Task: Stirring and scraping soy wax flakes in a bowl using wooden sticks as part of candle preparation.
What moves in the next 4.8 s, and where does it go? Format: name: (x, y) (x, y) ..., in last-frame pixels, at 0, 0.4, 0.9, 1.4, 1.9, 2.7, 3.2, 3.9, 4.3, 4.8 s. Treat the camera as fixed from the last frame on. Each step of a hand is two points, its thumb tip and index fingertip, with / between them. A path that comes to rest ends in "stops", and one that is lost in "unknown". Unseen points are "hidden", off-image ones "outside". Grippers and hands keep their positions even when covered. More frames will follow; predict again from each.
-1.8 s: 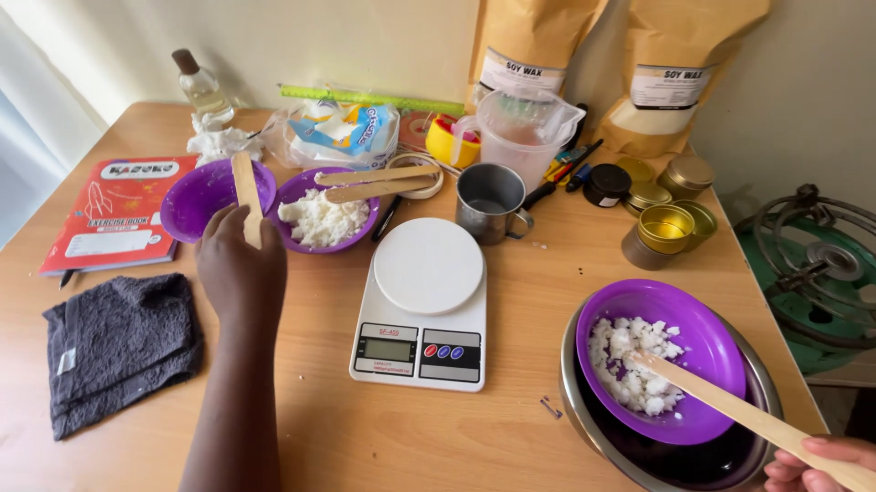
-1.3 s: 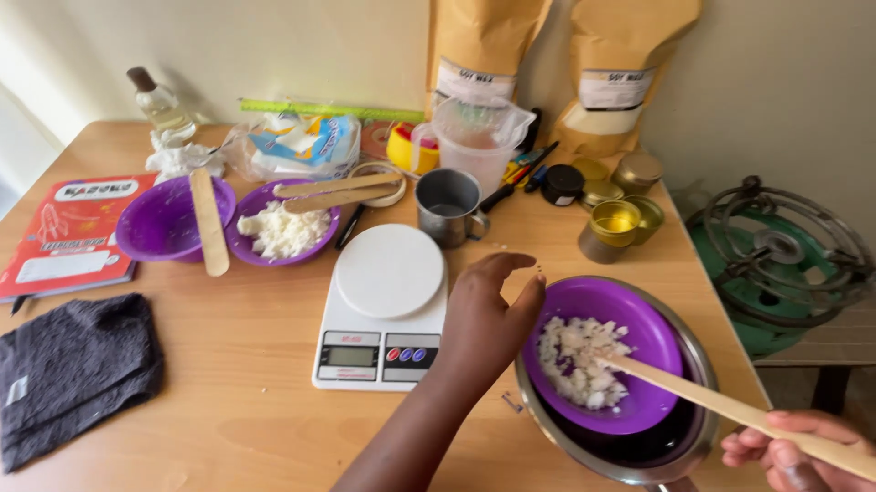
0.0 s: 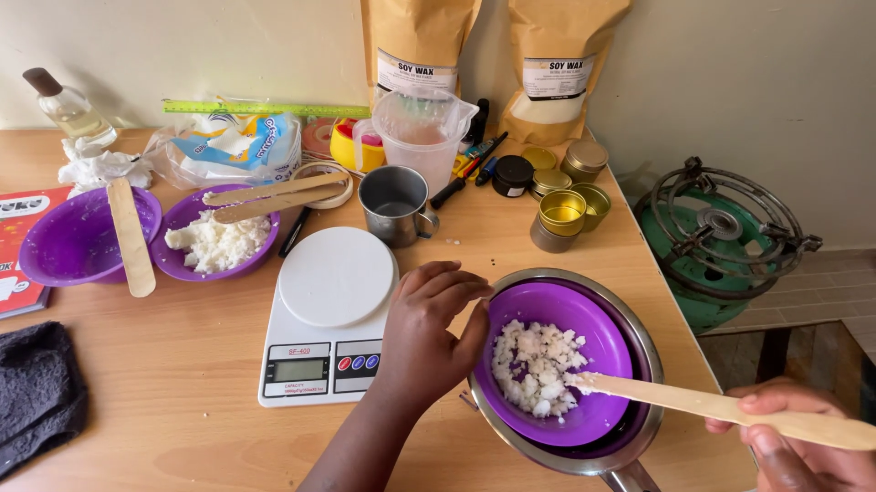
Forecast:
wax-tipped wooden stirring stick: (720, 407) (700, 405) (701, 408) (703, 413) (671, 399) (668, 382) (650, 391) (677, 401) (646, 386) (679, 386)
left hand: (487, 305)/(493, 293) (488, 338)/(514, 331) (486, 352)/(492, 348) (487, 354)/(491, 346) (485, 355)/(492, 344) (484, 362)/(485, 357) (488, 372)/(483, 359) (486, 369)/(483, 360) stops
right hand: (756, 434)/(745, 413) (732, 432)/(722, 407) (735, 436)/(724, 408) (738, 440)/(726, 412) (710, 426)/(703, 404) (680, 400)/(686, 384) (662, 405)/(665, 388) (689, 414)/(688, 399) (656, 402)/(659, 380) (695, 399)/(701, 389)

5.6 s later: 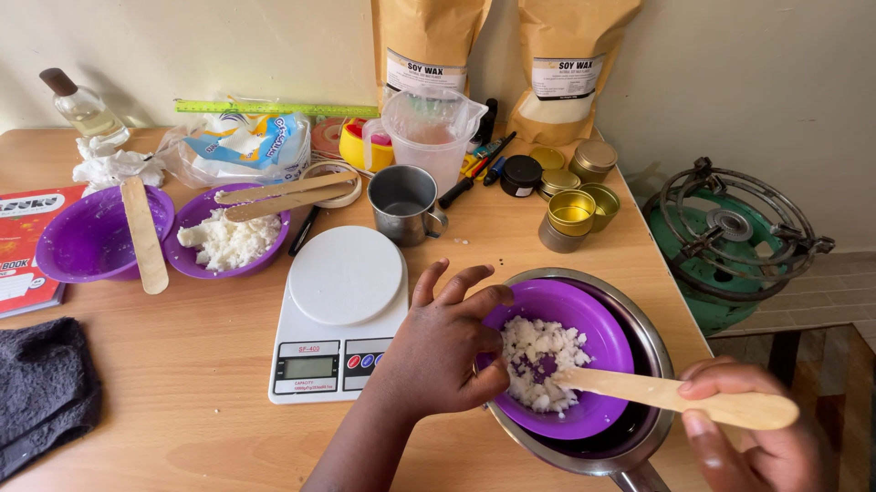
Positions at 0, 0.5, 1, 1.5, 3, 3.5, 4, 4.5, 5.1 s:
wax-tipped wooden stirring stick: (675, 395) (626, 382) (658, 390) (724, 405) (651, 387) (675, 394) (703, 392) (680, 395) (675, 352)
purple bowl with crumbled wax flakes: (556, 358) (554, 361) (555, 365) (559, 367) (553, 350) (553, 359) (554, 358) (579, 373) (582, 357)
left hand: (501, 368)/(494, 365) (499, 369)/(495, 363) (498, 367)/(497, 362) (499, 369)/(498, 364) (497, 375)/(497, 370) (496, 374)/(493, 370) (498, 376)/(493, 375) (517, 344)/(528, 304) (508, 331)/(479, 328)
right hand: (691, 416)/(685, 395) (645, 410)/(638, 387) (684, 420)/(680, 395) (748, 438)/(743, 409) (670, 396)/(673, 381) (716, 394)/(701, 377) (729, 401)/(706, 395) (710, 409)/(684, 394) (747, 375)/(726, 354)

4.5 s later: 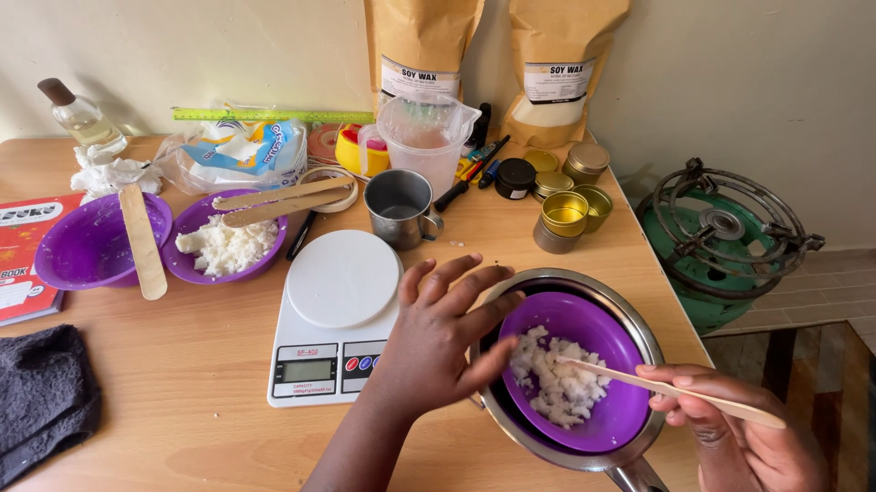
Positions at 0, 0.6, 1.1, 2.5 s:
wax-tipped wooden stirring stick: (671, 390) (668, 348) (648, 356) (631, 393)
left hand: (511, 342)/(522, 303) (502, 328)/(474, 327) (524, 475)/(539, 434) outside
right hand: (699, 402)/(675, 389) (737, 369)/(717, 350) (751, 405)/(720, 376) outside/(708, 468)

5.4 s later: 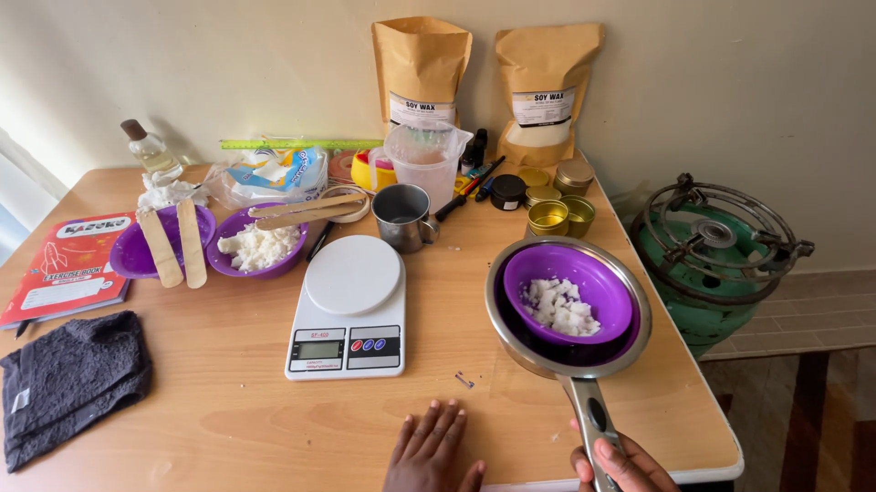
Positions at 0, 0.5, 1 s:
purple bowl with crumbled wax flakes: (567, 294) (585, 282) (605, 270)
steel saucepan: (568, 310) (592, 298) (619, 284)
left hand: (484, 460)/(462, 413) (492, 380)/(487, 343) (528, 405)/(505, 355)

